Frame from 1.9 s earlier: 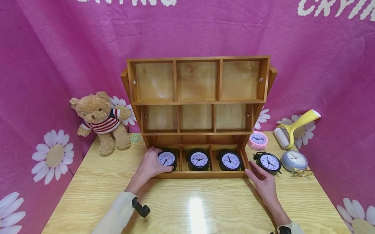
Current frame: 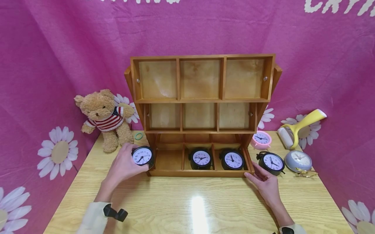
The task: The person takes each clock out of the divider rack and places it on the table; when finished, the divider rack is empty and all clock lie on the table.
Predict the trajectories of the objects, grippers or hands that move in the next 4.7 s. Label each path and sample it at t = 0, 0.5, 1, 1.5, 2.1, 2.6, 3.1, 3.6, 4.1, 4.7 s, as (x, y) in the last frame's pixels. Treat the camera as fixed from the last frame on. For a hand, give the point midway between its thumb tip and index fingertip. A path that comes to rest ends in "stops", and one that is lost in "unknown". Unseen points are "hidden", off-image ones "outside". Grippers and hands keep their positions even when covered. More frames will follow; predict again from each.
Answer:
black alarm clock: (142, 157) (133, 158) (133, 162) stops
left hand: (147, 155) (138, 156) (138, 160) (138, 162) (136, 160) (134, 159) (141, 153) (164, 155) (184, 155) (197, 155)

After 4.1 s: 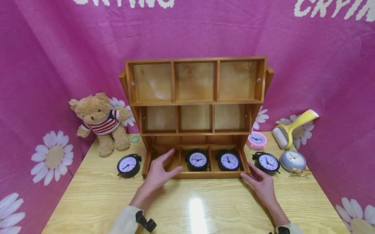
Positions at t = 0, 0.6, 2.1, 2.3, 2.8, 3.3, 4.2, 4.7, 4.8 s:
black alarm clock: (197, 161) (197, 161) (197, 159) (197, 158) (191, 154) (176, 157) (143, 159) (120, 160) (113, 159)
left hand: (181, 157) (194, 157) (200, 158) (199, 157) (193, 153) (180, 155) (149, 157) (126, 159) (120, 158)

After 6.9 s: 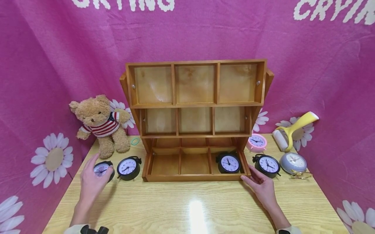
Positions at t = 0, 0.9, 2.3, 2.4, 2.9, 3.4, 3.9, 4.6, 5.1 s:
black alarm clock: (229, 163) (229, 163) (231, 162) (231, 162) (229, 162) (226, 158) (223, 158) (201, 167) (181, 173)
left hand: (113, 158) (188, 159) (234, 160) (233, 161) (231, 161) (229, 156) (226, 156) (206, 166) (186, 171)

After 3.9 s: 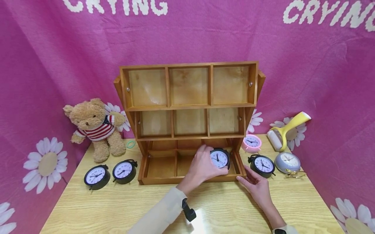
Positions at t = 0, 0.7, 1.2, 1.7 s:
black alarm clock: (219, 159) (197, 168) (177, 175) (151, 186)
left hand: (221, 157) (202, 167) (182, 173) (156, 182)

